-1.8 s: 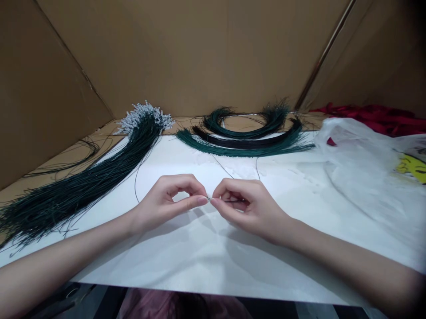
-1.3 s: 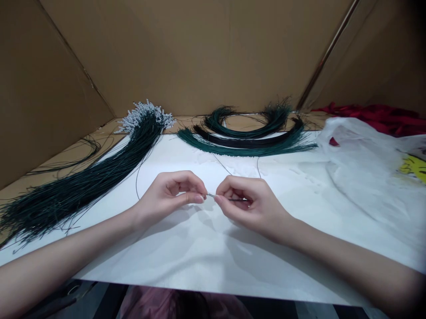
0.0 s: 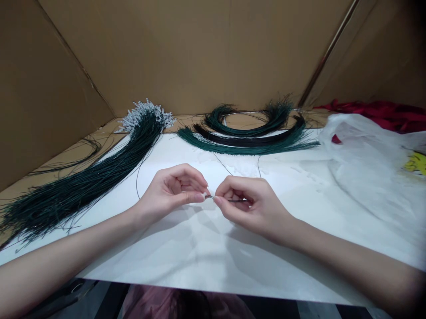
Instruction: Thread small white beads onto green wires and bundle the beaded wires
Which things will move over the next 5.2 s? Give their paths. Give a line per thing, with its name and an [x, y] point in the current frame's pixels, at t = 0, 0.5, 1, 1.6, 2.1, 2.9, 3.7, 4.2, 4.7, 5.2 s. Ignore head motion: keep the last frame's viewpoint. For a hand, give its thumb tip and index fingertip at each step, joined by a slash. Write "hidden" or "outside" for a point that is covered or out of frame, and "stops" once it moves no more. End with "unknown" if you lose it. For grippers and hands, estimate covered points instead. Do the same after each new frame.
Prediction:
left hand: [208, 198]/[204, 186] [208, 197]/[204, 185] [209, 197]/[206, 187] [208, 197]/[208, 190] [209, 197]/[210, 192] [208, 199]/[211, 191] [207, 197]/[214, 188] [207, 196]/[212, 188] [207, 198]/[212, 190] [207, 172]/[208, 171]

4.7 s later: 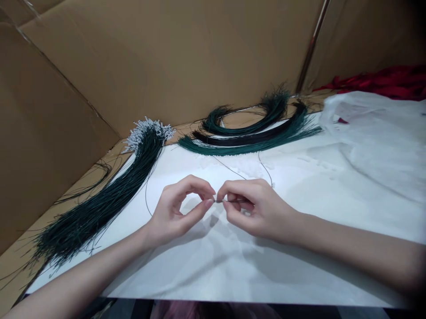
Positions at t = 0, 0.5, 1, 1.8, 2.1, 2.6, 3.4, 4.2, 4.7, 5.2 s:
left hand: [211, 205]/[214, 196] [208, 178]/[210, 177] [205, 168]/[203, 169] [209, 201]/[208, 199] [215, 203]/[214, 203] [212, 203]/[212, 203] [208, 207]/[205, 193] [209, 206]/[208, 193] [210, 205]/[211, 196] [209, 206]/[211, 198]

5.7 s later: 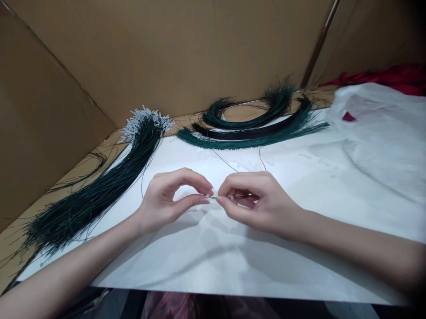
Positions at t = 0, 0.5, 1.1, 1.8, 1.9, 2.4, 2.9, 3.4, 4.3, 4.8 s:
left hand: [208, 201]/[211, 191] [207, 200]/[213, 191] [208, 199]/[218, 189] [209, 198]/[217, 185] [210, 197]/[217, 185] [211, 199]/[217, 187] [210, 200]/[218, 188] [201, 163]/[202, 160] [205, 194]/[202, 188] [209, 201]/[206, 191]
right hand: [223, 201]/[224, 209] [223, 200]/[224, 208] [224, 195]/[220, 203] [225, 194]/[220, 187] [223, 195]/[218, 189] [234, 200]/[220, 198] [232, 200]/[222, 201] [224, 197]/[228, 204] [223, 196]/[224, 204] [221, 201]/[224, 209]

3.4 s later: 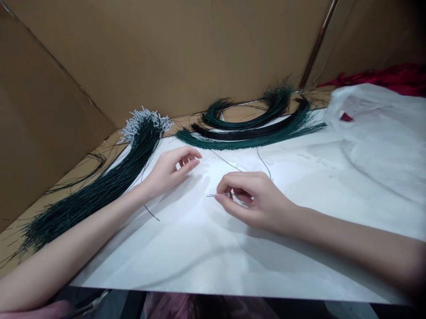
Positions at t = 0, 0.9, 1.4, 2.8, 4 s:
left hand: [200, 164]/[201, 160] [204, 194]/[201, 189] [208, 202]/[205, 191] stops
right hand: [223, 197]/[226, 204] [222, 196]/[223, 204] [220, 201]/[222, 209] [221, 205]/[224, 213] [222, 204]/[225, 212]

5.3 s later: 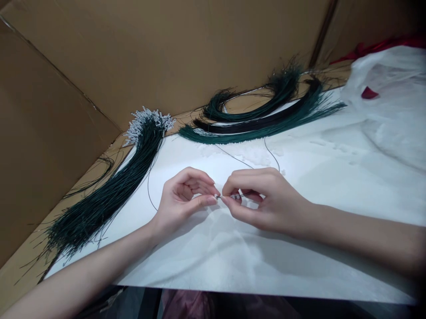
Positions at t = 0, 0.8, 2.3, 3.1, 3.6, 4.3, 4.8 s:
right hand: [229, 200]/[231, 208] [229, 200]/[232, 208] [230, 201]/[232, 210] [229, 201]/[232, 210] [227, 201]/[232, 209] [231, 198]/[232, 204] [227, 198]/[230, 198]

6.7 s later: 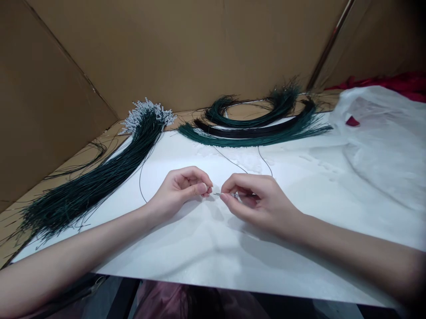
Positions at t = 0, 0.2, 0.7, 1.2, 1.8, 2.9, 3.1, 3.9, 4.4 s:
left hand: [210, 187]/[209, 186] [212, 191]/[212, 188] [213, 194]/[213, 183] [213, 197]/[214, 185] stops

